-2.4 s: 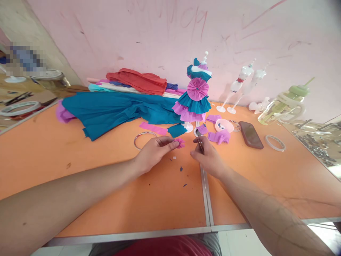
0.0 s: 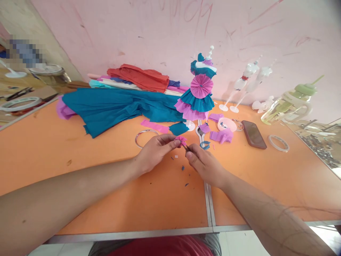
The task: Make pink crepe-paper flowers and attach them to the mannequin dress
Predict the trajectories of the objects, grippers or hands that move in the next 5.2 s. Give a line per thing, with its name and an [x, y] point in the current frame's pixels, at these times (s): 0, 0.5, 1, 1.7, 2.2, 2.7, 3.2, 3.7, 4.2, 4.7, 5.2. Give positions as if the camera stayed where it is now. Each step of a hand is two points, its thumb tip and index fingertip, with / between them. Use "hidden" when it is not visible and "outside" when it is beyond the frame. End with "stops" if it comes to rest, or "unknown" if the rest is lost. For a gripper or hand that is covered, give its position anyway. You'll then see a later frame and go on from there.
small pink crepe-paper flower: [182, 141] [182, 142] [181, 142] [181, 142] [184, 148] [184, 147] [186, 147] [186, 150] [185, 161] [185, 163] [184, 164]
small yellow-handled snips: [188, 149] [189, 149] [189, 150] [199, 149] [202, 146] hidden hidden hidden [222, 161] stops
left hand: [182, 140]/[183, 143] [181, 141]/[184, 144] [180, 141]/[182, 145] [180, 140]/[182, 144] [183, 147]/[185, 149] [184, 146]/[184, 149] [187, 148]/[187, 151] [188, 152]/[188, 153] [186, 160]/[185, 160] [183, 160]/[182, 161] [181, 163]/[182, 164]
right hand: [187, 151]/[189, 158] [186, 153]/[189, 158] [187, 153]/[191, 158] [188, 150]/[192, 151] [186, 150]/[188, 152] unknown

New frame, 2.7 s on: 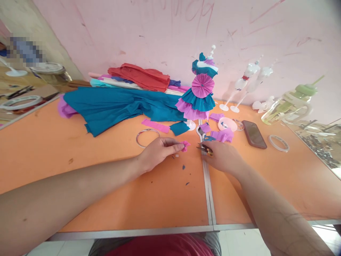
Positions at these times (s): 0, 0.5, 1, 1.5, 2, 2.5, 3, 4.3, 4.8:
small pink crepe-paper flower: [185, 146] [187, 146] [187, 149] [186, 160] [185, 162] [185, 163] [182, 166] [182, 162] [184, 153]
left hand: [185, 145]/[185, 148] [189, 147]/[188, 150] [189, 151]/[189, 152] [186, 159]/[186, 159] [184, 159]/[183, 161] [182, 162]/[183, 163] [182, 161]/[181, 163] [182, 159]/[184, 161] [182, 152]/[184, 151]

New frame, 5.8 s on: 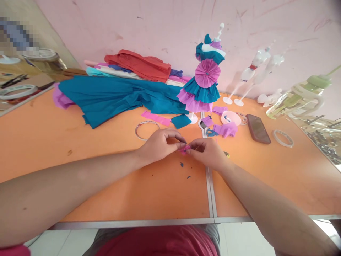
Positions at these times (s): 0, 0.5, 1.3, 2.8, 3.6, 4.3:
small pink crepe-paper flower: [185, 149] [186, 151] [186, 142] stops
right hand: [187, 149]/[186, 152] [186, 152]/[188, 156] [189, 145]/[188, 143] [190, 146]/[190, 149] [190, 146]/[186, 145] [190, 144]/[190, 143]

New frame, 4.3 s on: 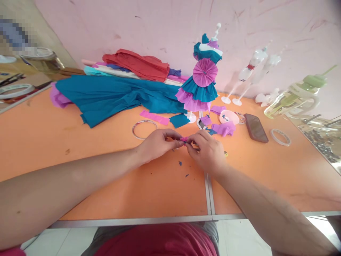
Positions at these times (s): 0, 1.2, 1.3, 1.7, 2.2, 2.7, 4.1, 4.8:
small pink crepe-paper flower: [184, 140] [186, 144] [186, 145] [186, 145] [188, 141] [185, 146] [184, 143] [184, 150]
left hand: [186, 142]/[184, 141] [187, 145]/[186, 145] [187, 145]/[185, 145] [185, 143]/[184, 146] [188, 143]/[187, 137] [188, 146]/[185, 147] [188, 143]/[184, 143] [186, 148]/[185, 149]

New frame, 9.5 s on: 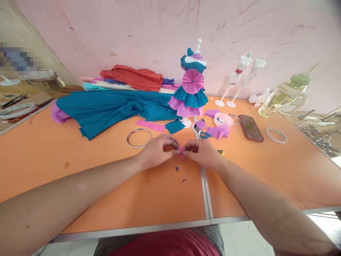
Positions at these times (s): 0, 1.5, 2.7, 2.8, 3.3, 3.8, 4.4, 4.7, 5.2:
small pink crepe-paper flower: [181, 151] [180, 148] [179, 147] [181, 149] [180, 149] [179, 146] [180, 148] [180, 145] [179, 144]
left hand: [182, 151]/[179, 151] [180, 150]/[179, 152] [179, 145]/[178, 150] [180, 145]/[178, 146] [181, 149]/[180, 147] [180, 148]/[180, 146] [182, 146]/[179, 147] [180, 142]/[179, 144] [180, 141]/[179, 144]
right hand: [182, 151]/[183, 153] [182, 150]/[181, 150] [183, 147]/[182, 147] [184, 146]/[182, 147] [182, 147]/[183, 147] [181, 144]/[183, 146] [182, 146]/[186, 140] [182, 146]/[186, 140] [182, 145]/[180, 145]

